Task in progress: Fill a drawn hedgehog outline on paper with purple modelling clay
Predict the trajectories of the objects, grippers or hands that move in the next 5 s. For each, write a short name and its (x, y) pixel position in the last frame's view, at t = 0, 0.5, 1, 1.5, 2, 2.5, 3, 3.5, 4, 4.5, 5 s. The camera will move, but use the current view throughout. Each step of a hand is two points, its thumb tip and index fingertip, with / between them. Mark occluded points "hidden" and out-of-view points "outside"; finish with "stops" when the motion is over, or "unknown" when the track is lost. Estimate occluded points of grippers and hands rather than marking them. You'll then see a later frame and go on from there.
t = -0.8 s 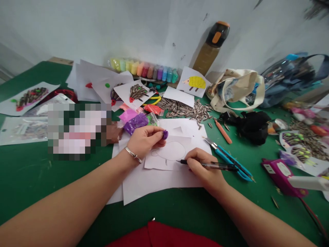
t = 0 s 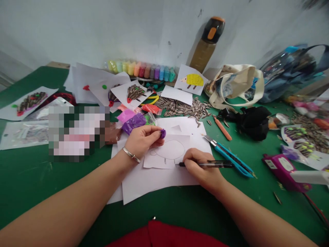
black pen: (205, 164) (205, 165) (205, 164) (202, 165) (194, 169) (194, 169) (206, 152) (199, 148) (201, 163) hidden hidden
small piece of purple clay: (163, 133) (163, 134) (163, 133) (163, 133) (163, 134) (163, 134) (163, 134) (158, 130) (162, 135) (169, 138) (170, 135)
left hand: (167, 132)/(163, 130) (167, 131)/(163, 130) (166, 132)/(163, 130) (166, 132)/(163, 131) (166, 132)/(163, 130) (166, 132)/(163, 131) (165, 132)/(164, 131) (161, 129)/(159, 126) (165, 134)/(164, 132) (172, 140)/(171, 136) (174, 139)/(172, 132)
right hand: (187, 161)/(186, 166) (187, 161)/(186, 166) (188, 160)/(186, 166) (183, 160)/(180, 161) (177, 166)/(172, 165) (177, 166)/(172, 167) (190, 148)/(188, 137) (203, 144)/(192, 137) (201, 141)/(188, 133) (171, 143)/(164, 136) (175, 137)/(168, 126)

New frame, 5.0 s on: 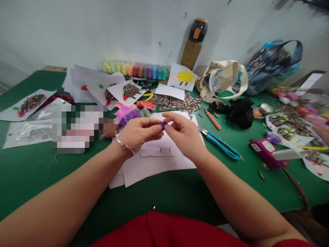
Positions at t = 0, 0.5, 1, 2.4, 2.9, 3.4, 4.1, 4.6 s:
small piece of purple clay: (163, 126) (163, 127) (166, 131) (164, 133) (166, 138) (165, 136) (162, 130) (160, 128)
left hand: (166, 127)/(165, 124) (168, 129)/(166, 129) (169, 130)/(167, 135) (171, 135)/(169, 132) (172, 140)/(168, 130) (169, 134)/(165, 137) (163, 127)/(161, 126) (160, 124)/(158, 124)
right hand: (168, 127)/(161, 118) (164, 125)/(164, 128) (171, 123)/(166, 129) (169, 128)/(167, 138) (166, 134)/(167, 140) (167, 130)/(165, 136) (172, 130)/(171, 127) (169, 149)/(170, 154)

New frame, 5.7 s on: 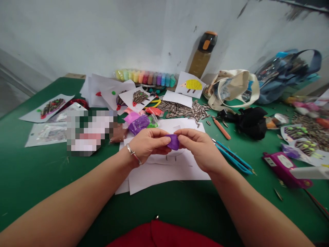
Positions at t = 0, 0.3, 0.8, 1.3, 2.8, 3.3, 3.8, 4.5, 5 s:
left hand: (176, 139)/(173, 138) (177, 141)/(174, 140) (176, 142)/(172, 141) (178, 139)/(177, 141) (176, 140)/(172, 134) (176, 140)/(172, 143) (175, 141)/(173, 140) (172, 138)/(170, 143) (171, 143)/(171, 144)
right hand: (179, 137)/(175, 136) (178, 136)/(175, 143) (181, 132)/(175, 136) (177, 138)/(178, 141) (176, 145)/(176, 146) (174, 147)/(173, 142) (175, 145)/(178, 142) (175, 143)/(172, 139) (176, 142)/(175, 144)

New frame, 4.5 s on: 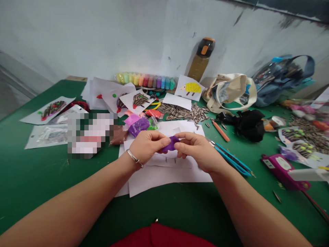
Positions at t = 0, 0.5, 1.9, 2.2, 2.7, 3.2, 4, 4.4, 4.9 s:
left hand: (172, 140)/(170, 145) (171, 145)/(171, 146) (163, 145)/(166, 142) (167, 147)/(170, 143) (170, 148)/(173, 139) (168, 146)/(166, 149) (164, 145)/(165, 150) (163, 148)/(158, 158) (165, 149)/(158, 159)
right hand: (175, 145)/(172, 141) (175, 144)/(174, 147) (173, 146)/(171, 147) (173, 143)/(171, 144) (173, 142)/(173, 144) (175, 140)/(175, 143) (177, 146)/(175, 148) (175, 146)/(174, 151) (176, 147)/(176, 149)

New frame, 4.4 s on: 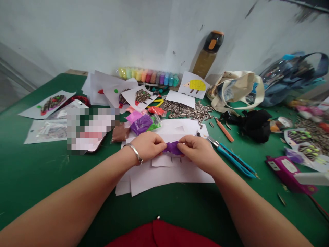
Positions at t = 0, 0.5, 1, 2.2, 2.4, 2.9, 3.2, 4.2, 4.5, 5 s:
small piece of purple clay: (173, 148) (173, 149) (170, 150) (169, 151) (170, 150) (172, 151) (168, 149) (167, 155) (170, 153) (170, 152)
left hand: (166, 146)/(161, 156) (168, 147)/(160, 157) (168, 147)/(162, 159) (168, 150)/(169, 156) (166, 147)/(170, 144) stops
right hand: (179, 145)/(177, 150) (179, 146)/(179, 148) (175, 150)/(170, 151) (172, 149)/(169, 152) (174, 148)/(173, 153) (178, 145)/(170, 142) (171, 153)/(166, 151) (173, 158)/(165, 158) (181, 156)/(169, 154) (181, 156)/(168, 154)

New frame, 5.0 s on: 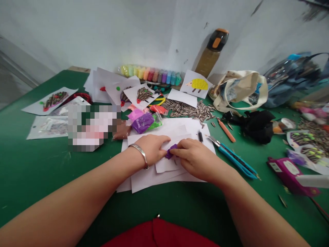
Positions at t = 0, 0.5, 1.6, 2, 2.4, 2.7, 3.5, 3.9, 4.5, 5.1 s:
left hand: (165, 151)/(169, 143) (165, 151)/(169, 142) (165, 149)/(170, 141) (163, 146)/(169, 140) (163, 146)/(169, 140) stops
right hand: (182, 156)/(169, 153) (182, 153)/(168, 152) (181, 160)/(167, 161) (179, 158)/(165, 158) (178, 157)/(163, 154) (175, 156)/(163, 156) (179, 158)/(163, 156) (178, 157)/(163, 155) (177, 157)/(165, 156) (181, 158)/(166, 157)

